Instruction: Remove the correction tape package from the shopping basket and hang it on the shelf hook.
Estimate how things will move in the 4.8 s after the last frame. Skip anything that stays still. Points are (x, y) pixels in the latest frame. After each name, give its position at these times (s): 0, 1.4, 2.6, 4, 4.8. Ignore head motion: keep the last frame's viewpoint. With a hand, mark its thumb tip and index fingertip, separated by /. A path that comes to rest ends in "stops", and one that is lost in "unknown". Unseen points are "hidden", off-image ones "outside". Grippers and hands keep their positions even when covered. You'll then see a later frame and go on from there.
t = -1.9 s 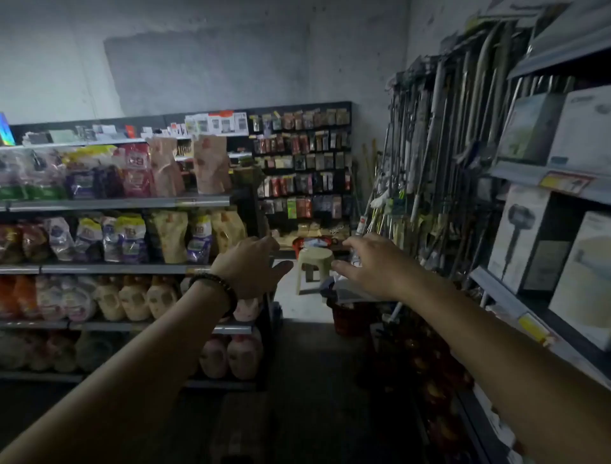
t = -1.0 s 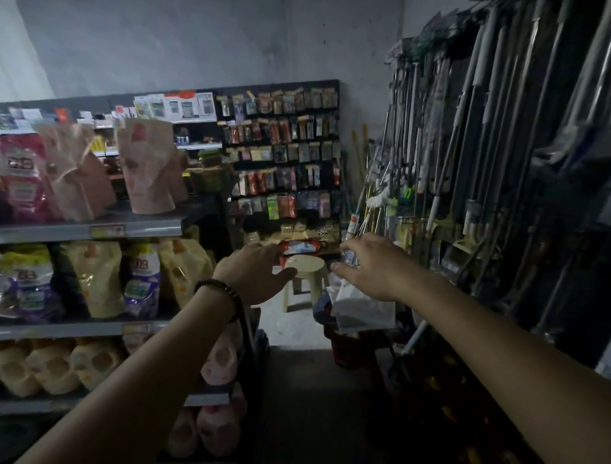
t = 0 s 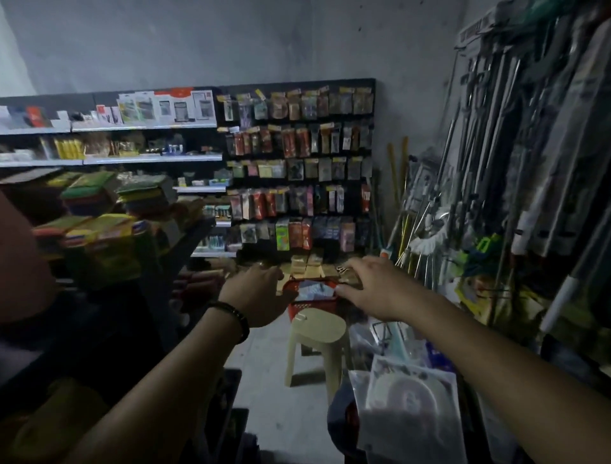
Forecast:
left hand: (296, 288)/(281, 273) (277, 219)/(267, 219) (263, 205)/(259, 205) (295, 216)/(296, 216) (306, 233)/(303, 234)
right hand: (334, 285)/(346, 263) (286, 209)/(292, 204) (279, 203)/(281, 202) (302, 217)/(308, 223) (313, 236)/(316, 237)

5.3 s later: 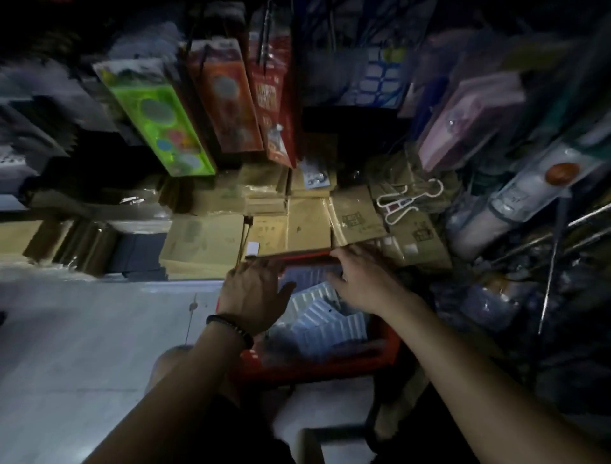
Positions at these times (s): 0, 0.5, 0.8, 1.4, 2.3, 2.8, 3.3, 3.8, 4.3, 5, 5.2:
blue correction tape package: hidden hidden hidden hidden (304, 306) (304, 288) (309, 133) outside outside hidden hidden
purple correction tape package: hidden hidden hidden hidden (334, 311) (340, 314) (400, 162) outside outside hidden hidden
left hand: (295, 283)/(286, 267) (297, 381)/(285, 355) (300, 359)/(295, 330) (297, 350)/(291, 328) (309, 340)/(302, 322) (315, 328)/(305, 308) (368, 193)/(335, 136) (474, 129)/outside outside unknown
right hand: (328, 273)/(333, 255) (349, 359)/(359, 328) (349, 352)/(353, 324) (340, 351)/(342, 333) (323, 328)/(360, 290) (347, 303)/(353, 287) (404, 178)/(430, 125) (410, 22)/outside outside unknown

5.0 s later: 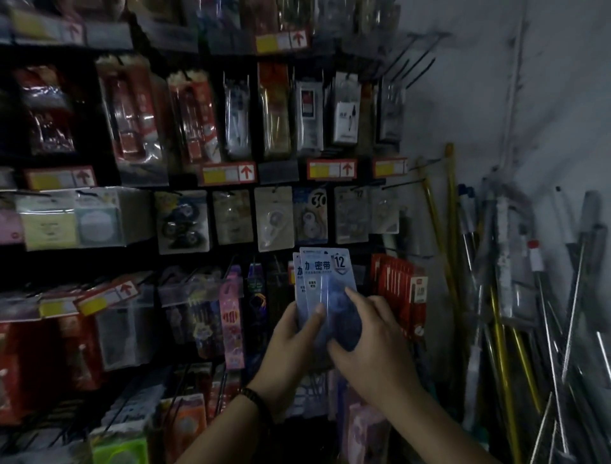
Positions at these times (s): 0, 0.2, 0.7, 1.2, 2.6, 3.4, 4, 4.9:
blue correction tape package: (329, 298) (347, 273) (388, 220) (383, 214) (365, 217) hidden hidden hidden
purple correction tape package: (299, 292) (312, 275) (322, 245) (336, 244) (387, 215) (374, 219) stops
left hand: (321, 308)/(324, 298) (323, 291)/(331, 281) (318, 251)/(319, 245) (332, 249)/(333, 244) (344, 263)/(343, 260) (307, 362)/(302, 361) outside outside
right hand: (326, 334)/(350, 282) (341, 301)/(360, 250) (384, 242)/(397, 204) (377, 229)/(391, 197) (379, 234)/(394, 193) (358, 273)/(361, 257) outside outside

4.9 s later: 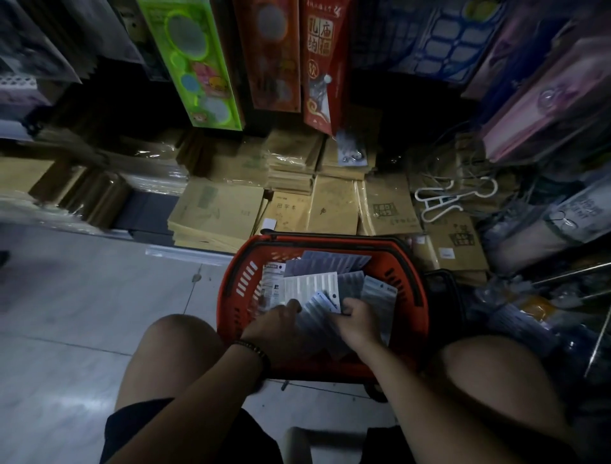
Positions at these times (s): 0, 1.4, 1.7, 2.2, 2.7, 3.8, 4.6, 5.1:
grey correction tape package: (310, 288) (375, 281) (376, 234) (404, 91) hidden hidden hidden hidden
blue correction tape package: (320, 316) (314, 251) (331, 226) (299, 13) hidden hidden hidden hidden
left hand: (309, 331)/(299, 308) (322, 274)/(327, 260) (369, 290)/(355, 238) (382, 113)/(359, 74) unknown
right hand: (326, 317)/(336, 316) (422, 237)/(423, 270) (394, 190)/(366, 237) (394, 224)/(437, 53) unknown

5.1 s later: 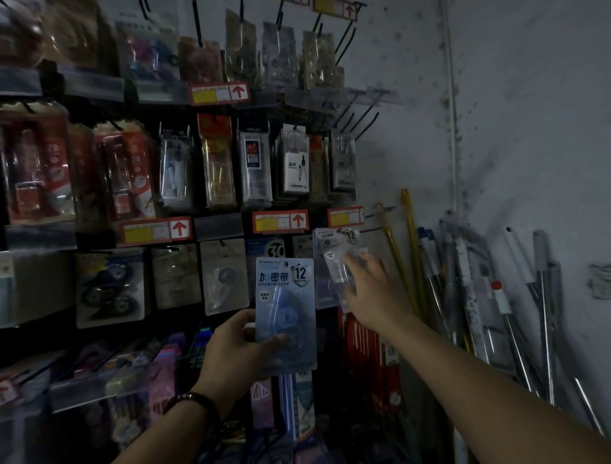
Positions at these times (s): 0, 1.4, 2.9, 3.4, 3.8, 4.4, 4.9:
grey correction tape package: (342, 263) (321, 273) hidden hidden hidden hidden hidden
blue correction tape package: (285, 314) (347, 268) hidden hidden hidden hidden hidden
left hand: (286, 337)/(277, 322) (304, 356)/(292, 355) outside outside outside outside outside
right hand: (344, 283)/(346, 247) (342, 285)/(352, 249) outside outside outside outside outside

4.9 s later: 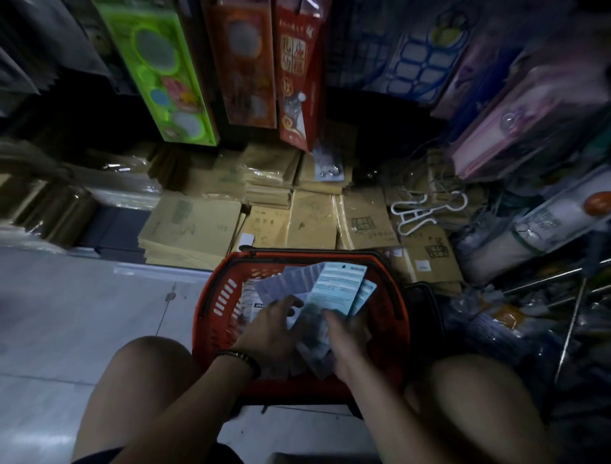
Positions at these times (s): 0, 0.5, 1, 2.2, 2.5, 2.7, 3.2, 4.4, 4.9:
teal correction tape package: (358, 299) (347, 279) (417, 193) hidden hidden hidden hidden hidden hidden
teal correction tape package: (329, 298) (321, 273) (334, 146) hidden hidden hidden hidden hidden hidden
left hand: (310, 318)/(304, 304) (361, 327)/(346, 289) (407, 255)/(374, 193) unknown
right hand: (324, 313)/(334, 307) (326, 340)/(358, 287) (391, 287)/(441, 195) unknown

